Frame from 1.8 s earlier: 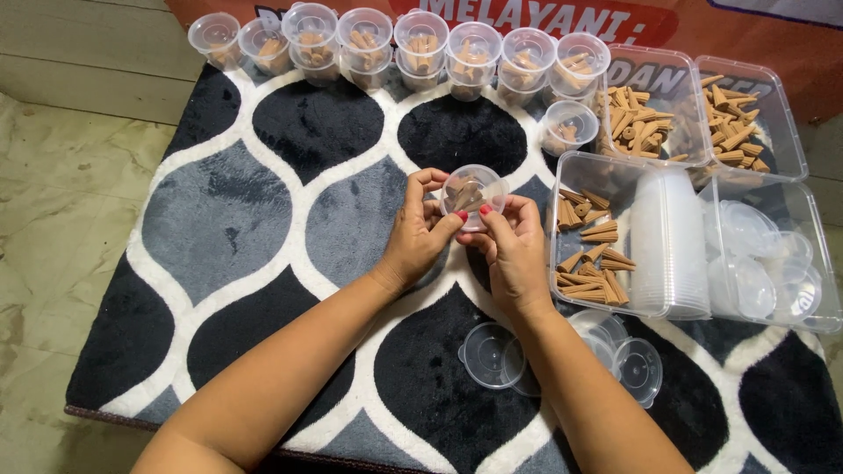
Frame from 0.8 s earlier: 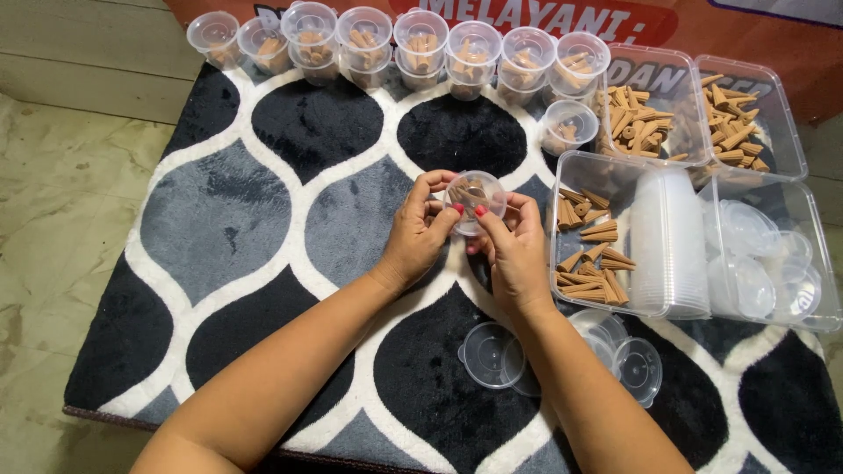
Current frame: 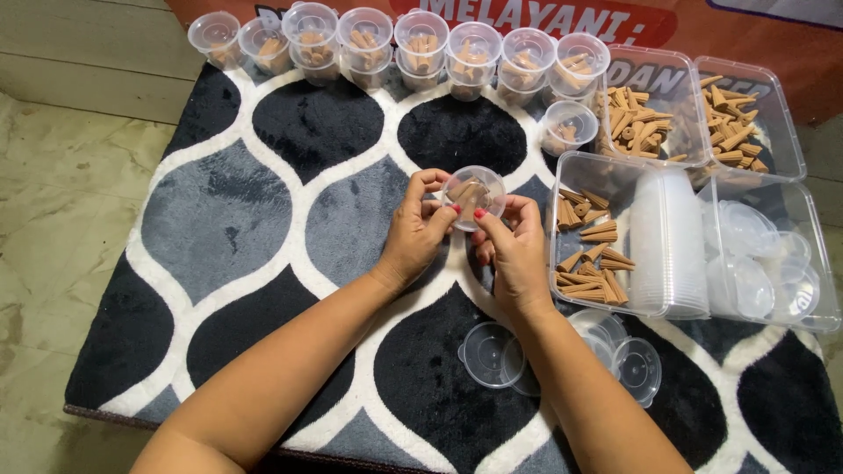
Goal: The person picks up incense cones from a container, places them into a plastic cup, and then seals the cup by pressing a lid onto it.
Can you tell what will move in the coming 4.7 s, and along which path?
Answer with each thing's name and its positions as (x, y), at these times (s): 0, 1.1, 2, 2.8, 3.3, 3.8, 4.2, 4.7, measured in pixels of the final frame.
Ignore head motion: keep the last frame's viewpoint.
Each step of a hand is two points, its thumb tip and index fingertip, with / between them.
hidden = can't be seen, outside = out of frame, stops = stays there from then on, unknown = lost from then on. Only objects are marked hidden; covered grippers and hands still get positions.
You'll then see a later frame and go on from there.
right hand: (479, 211)/(497, 202) (483, 201)/(496, 193) (484, 204)/(495, 198) (492, 195)/(500, 193) (483, 203)/(493, 198) (483, 204)/(499, 197) (488, 199)/(502, 190) (489, 197)/(501, 192)

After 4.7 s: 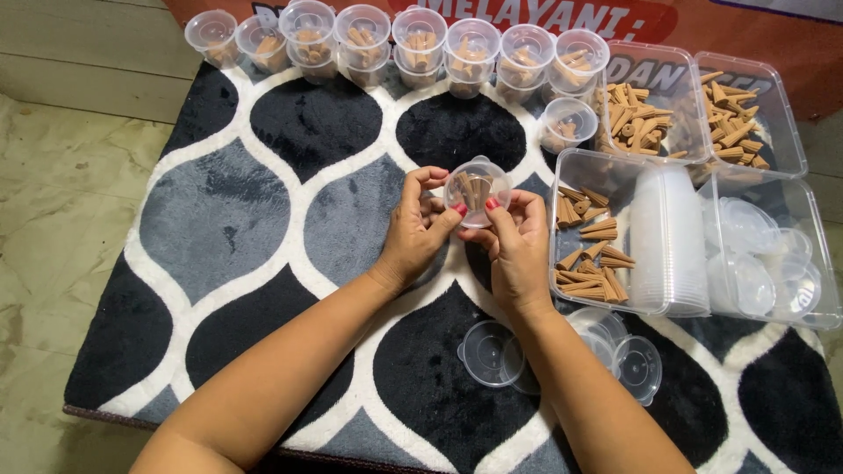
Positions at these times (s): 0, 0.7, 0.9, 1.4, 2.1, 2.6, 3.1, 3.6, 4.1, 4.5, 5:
lidded plastic cup of incense cones: (477, 192) (474, 195) (475, 208) (475, 186) (491, 136) (512, 116) stops
left hand: (459, 208)/(444, 176) (462, 207)/(448, 179) (458, 204)/(456, 184) (476, 224)/(451, 171) (498, 169)/(469, 131) (511, 148)/(491, 114) (493, 156)/(484, 113) (496, 289)/(510, 265) (495, 270)/(473, 268) (540, 329)/(523, 314) (528, 307)/(516, 301)
right hand: (488, 195)/(500, 190) (491, 199)/(501, 195) (481, 203)/(498, 192) (490, 198)/(494, 182) (473, 222)/(498, 189) (471, 220)/(482, 200) (478, 219)/(487, 199) (537, 224)/(520, 212) (512, 265)/(503, 257) (701, 319)/(705, 309) (693, 297)/(688, 304)

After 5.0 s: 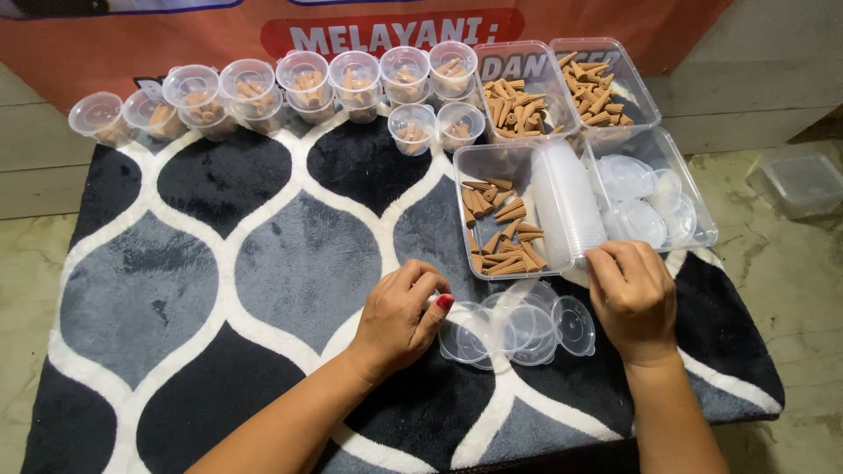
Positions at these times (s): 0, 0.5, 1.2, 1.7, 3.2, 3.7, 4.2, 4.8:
clear plastic cup: (584, 253) (579, 301) (412, 256) (415, 257) (411, 263) stops
clear round plastic lid: (574, 325) (574, 325) hidden hidden hidden hidden (428, 401) (425, 359)
brown incense cone: hidden hidden hidden hidden hidden (420, 279) (420, 279) (416, 254)
left hand: (452, 298)/(445, 296) (479, 344)/(446, 273) (439, 285)/(396, 221) (440, 287)/(402, 222) unknown
right hand: (593, 249)/(591, 257) (607, 284)/(595, 284) (514, 210)/(511, 221) (506, 215)/(501, 223) (411, 279)/(433, 285) (512, 225)/(508, 234) (507, 221)/(510, 235) (430, 275)/(428, 285)

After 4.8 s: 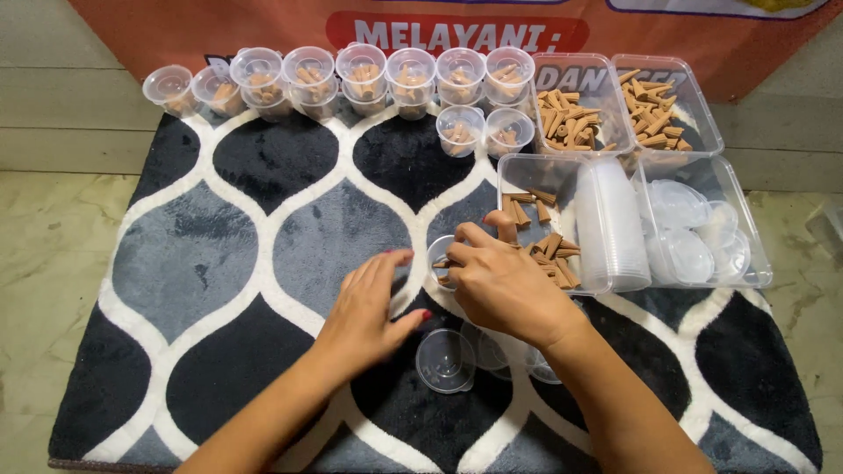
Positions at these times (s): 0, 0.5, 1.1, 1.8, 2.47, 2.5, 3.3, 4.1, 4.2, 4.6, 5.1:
clear plastic cup: (445, 262) (451, 223) (448, 217) (457, 231) (453, 219) (454, 219) (455, 223) (461, 234) (463, 234) (459, 226) (458, 227)
brown incense cone: (452, 254) (452, 234) (450, 230) hidden hidden hidden hidden hidden hidden hidden hidden
brown incense cone: (443, 263) (447, 226) (445, 222) hidden hidden hidden hidden hidden hidden hidden hidden
brown incense cone: hidden hidden hidden (456, 239) (448, 214) (449, 215) (450, 218) hidden hidden hidden hidden
left hand: (421, 314)/(412, 255) (456, 256)/(441, 199) (455, 248)/(439, 196) (462, 265)/(456, 208) (463, 250)/(443, 197) (463, 249)/(444, 198) (463, 252)/(445, 200) (469, 269)/(459, 209) (469, 268)/(457, 208) (467, 260)/(449, 203) (467, 260)/(447, 203)
right hand: (464, 277)/(461, 286) (515, 221)/(511, 234) (561, 228)/(552, 244) (472, 218)/(471, 229) (560, 219)/(555, 236) (560, 225)/(554, 240) (547, 233)/(547, 240) (471, 230)/(466, 239) (478, 226)/(473, 237) (542, 211)/(538, 226) (541, 233)/(535, 243)

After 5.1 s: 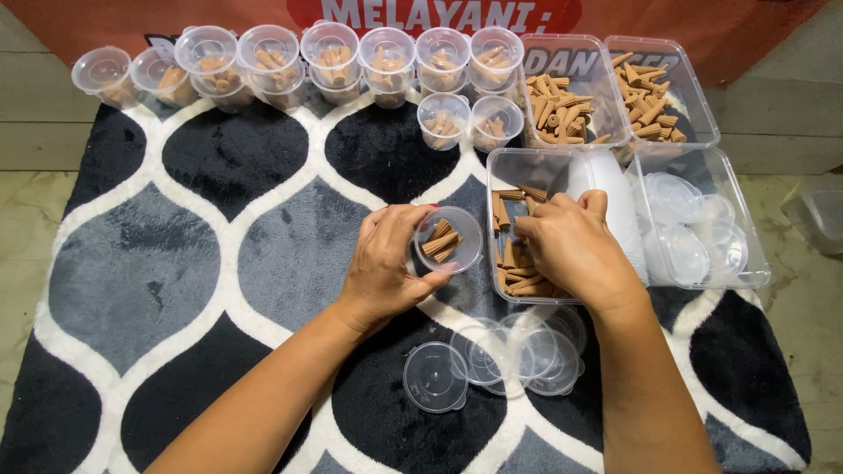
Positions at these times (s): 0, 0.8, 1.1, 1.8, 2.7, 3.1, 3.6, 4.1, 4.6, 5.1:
clear plastic cup: (448, 241) (444, 245) (412, 211) (423, 238) (412, 229) (418, 223) (381, 223) (411, 248) stops
clear round plastic lid: (436, 377) (436, 377) (430, 379) (471, 223) (419, 224) (427, 217) (386, 219) (413, 244) stops
brown incense cone: hidden (426, 246) (395, 216) hidden hidden hidden hidden hidden hidden hidden
left hand: (457, 272)/(434, 210) (449, 276)/(433, 213) (425, 240)/(395, 187) (445, 269)/(400, 210) (432, 246)/(393, 206) (395, 257)/(397, 199) (362, 217)/(360, 205) (408, 235)/(386, 219) (418, 235)/(391, 221) (406, 226)/(385, 217)
right hand: (534, 236)/(527, 247) (465, 256)/(466, 273) (448, 406)/(437, 363) (455, 244)/(454, 240) (419, 266)/(394, 241) (421, 259)/(397, 239) (414, 281)/(433, 238) (430, 245)/(431, 211) (430, 246)/(431, 214) (422, 240)/(424, 213)

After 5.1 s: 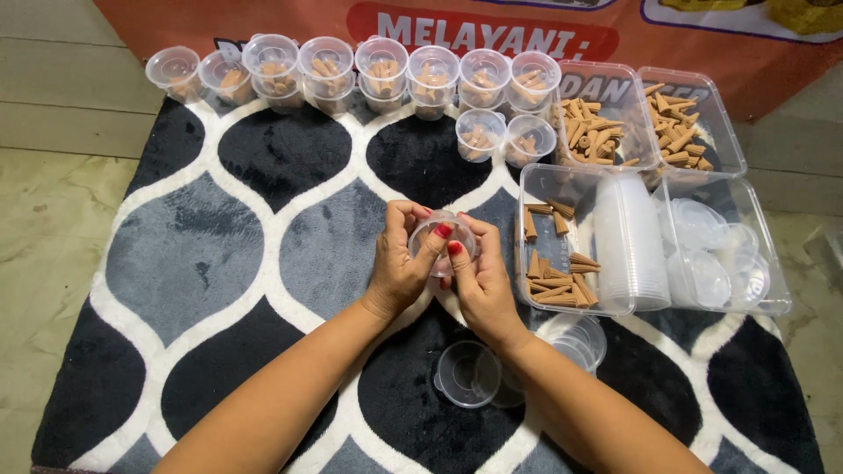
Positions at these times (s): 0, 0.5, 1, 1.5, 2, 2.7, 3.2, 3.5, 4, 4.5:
clear plastic cup: (441, 249) (435, 242) (435, 242) (444, 239) (455, 242) (439, 244) (443, 238) (449, 234) stops
clear round plastic lid: (441, 246) (435, 240) (435, 240) (444, 237) (455, 239) (438, 241) (443, 235) (450, 231) stops
left hand: (445, 228)/(424, 218) (432, 222)/(420, 214) (418, 223)/(421, 213) (425, 223)/(430, 212) (435, 225)/(443, 210) (431, 230)/(431, 220) (428, 232)/(430, 210) (434, 244)/(434, 208) (430, 241)/(427, 210) (429, 239)/(425, 209)
right hand: (457, 243)/(459, 218) (443, 237)/(447, 221) (442, 236)/(442, 223) (450, 236)/(449, 224) (461, 238)/(474, 199) (454, 244)/(477, 215) (453, 247)/(466, 234) (457, 237)/(470, 220) stops

